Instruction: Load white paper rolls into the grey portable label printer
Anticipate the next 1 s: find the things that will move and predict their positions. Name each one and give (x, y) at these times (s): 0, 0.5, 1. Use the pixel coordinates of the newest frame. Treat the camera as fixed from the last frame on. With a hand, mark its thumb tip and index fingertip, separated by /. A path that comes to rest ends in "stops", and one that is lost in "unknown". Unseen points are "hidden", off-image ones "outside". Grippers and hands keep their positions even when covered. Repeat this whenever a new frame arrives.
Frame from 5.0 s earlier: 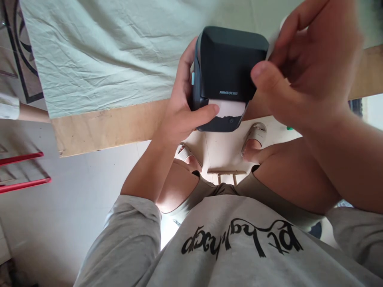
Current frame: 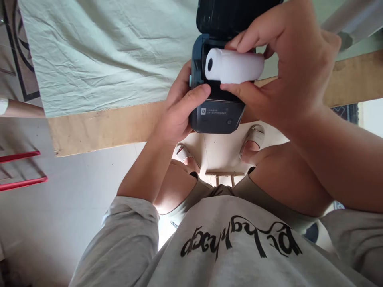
thick white paper roll with narrow core: (235, 66) (217, 87) (224, 110)
left hand: (208, 81)/(213, 64) (212, 90)/(211, 49) (215, 104)/(208, 46)
right hand: (230, 85)/(239, 51) (232, 117)/(226, 101) (324, 14)/outside

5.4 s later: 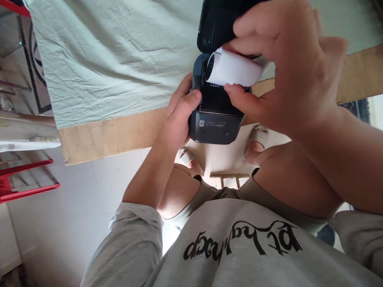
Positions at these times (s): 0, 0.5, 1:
thin white paper roll with wide black core: hidden (215, 99) (224, 123)
left hand: (199, 87)/(214, 72) (204, 109)/(205, 62) (213, 116)/(204, 60)

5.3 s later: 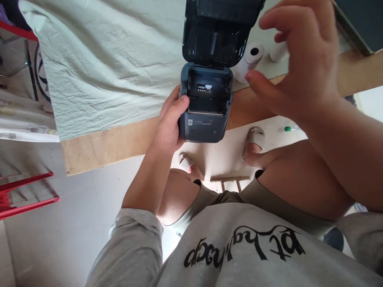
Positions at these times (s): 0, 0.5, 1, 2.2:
thick white paper roll with narrow core: (248, 61) (241, 77) hidden (207, 106)
left hand: (185, 94)/(198, 88) (184, 95)/(197, 86) (184, 94)/(197, 89) (202, 120)/(187, 70)
right hand: (263, 76)/(265, 25) (246, 92)/(234, 64) unknown

